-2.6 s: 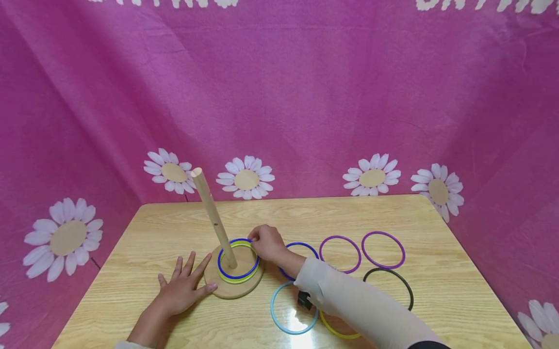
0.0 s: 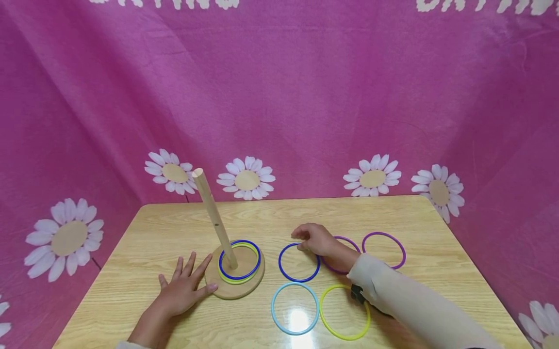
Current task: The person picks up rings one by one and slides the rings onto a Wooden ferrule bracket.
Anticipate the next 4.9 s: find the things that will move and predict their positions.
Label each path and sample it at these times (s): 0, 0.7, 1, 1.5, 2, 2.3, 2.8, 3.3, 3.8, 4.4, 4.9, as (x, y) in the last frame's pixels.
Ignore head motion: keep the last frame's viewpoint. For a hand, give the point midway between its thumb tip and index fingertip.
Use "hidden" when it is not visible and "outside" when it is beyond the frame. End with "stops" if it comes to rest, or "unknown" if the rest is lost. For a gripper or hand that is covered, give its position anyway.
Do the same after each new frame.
dark blue plastic ring: (300, 263) (299, 263) (300, 262) (296, 257) (284, 236) (274, 222) (258, 189) (232, 171) (215, 189) (226, 214) (233, 236)
right hand: (298, 239) (299, 241) (299, 242) (298, 239) (290, 221) (282, 205) (269, 173) (247, 154) (231, 168) (242, 193) (248, 216)

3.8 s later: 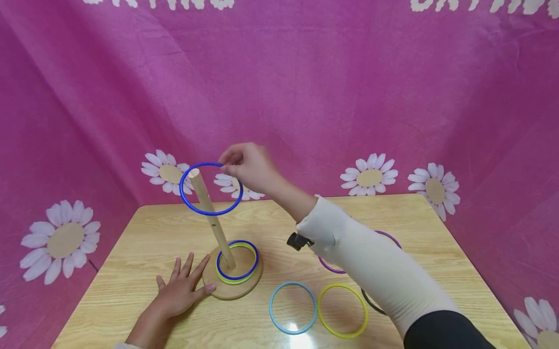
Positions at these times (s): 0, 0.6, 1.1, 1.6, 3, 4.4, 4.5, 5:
dark blue plastic ring: (211, 189) (223, 214) (231, 236) (236, 252) (238, 260) stops
right hand: (228, 169) (239, 193) (245, 216) (251, 232) (260, 237) (329, 229) (329, 231) (331, 234)

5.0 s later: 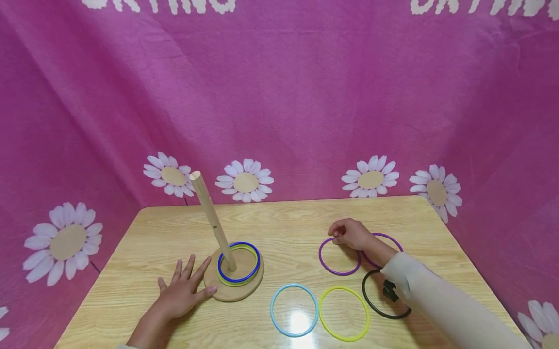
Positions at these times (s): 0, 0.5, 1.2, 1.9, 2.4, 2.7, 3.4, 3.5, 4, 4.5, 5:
purple plastic ring: (340, 256) (334, 256) (313, 240) (265, 199) (239, 175) (219, 174) (217, 203) (220, 208) (232, 228) (236, 246) (238, 257)
right hand: (332, 236) (333, 237) (322, 222) (282, 185) (259, 159) (243, 158) (238, 185) (240, 189) (248, 209) (253, 227) (255, 239)

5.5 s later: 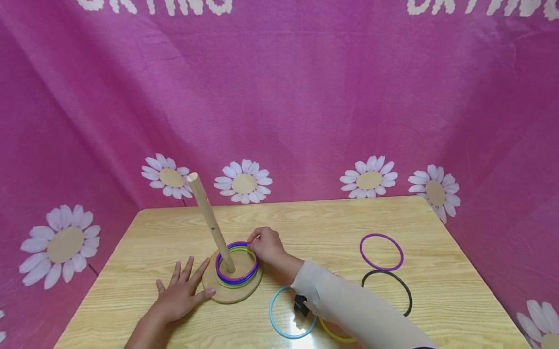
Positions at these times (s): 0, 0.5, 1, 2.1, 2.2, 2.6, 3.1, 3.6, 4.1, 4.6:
right hand: (255, 243) (253, 244) (258, 240) (317, 225) (323, 224) (350, 221) (377, 226) (379, 233) stops

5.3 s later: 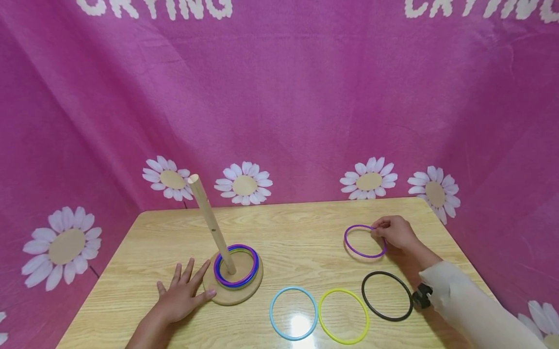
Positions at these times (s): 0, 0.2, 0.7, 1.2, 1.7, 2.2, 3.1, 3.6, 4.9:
purple plastic ring: (365, 241) (356, 237) (326, 227) (293, 212) (254, 188) (213, 180) (223, 229) (232, 251) (236, 264)
right hand: (371, 228) (363, 224) (336, 213) (307, 198) (272, 173) (235, 163) (241, 210) (249, 232) (253, 244)

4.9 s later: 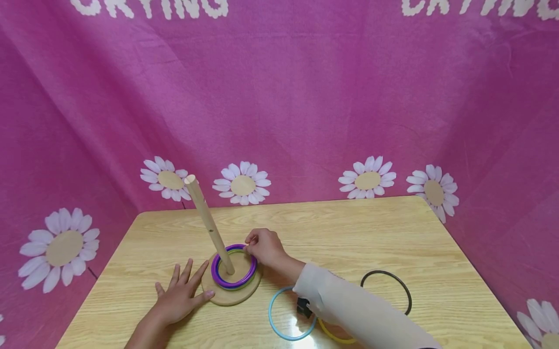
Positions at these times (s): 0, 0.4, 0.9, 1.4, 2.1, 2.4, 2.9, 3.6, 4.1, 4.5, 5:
light blue plastic ring: (293, 313) (293, 313) (293, 313) (293, 313) (292, 313) (292, 312) (287, 303) (261, 260) (237, 220) (215, 192) (208, 201)
right hand: (251, 244) (258, 246) (277, 263) (288, 279) (292, 285) (291, 284) (289, 274) (268, 234) (248, 193) (230, 166) (225, 177)

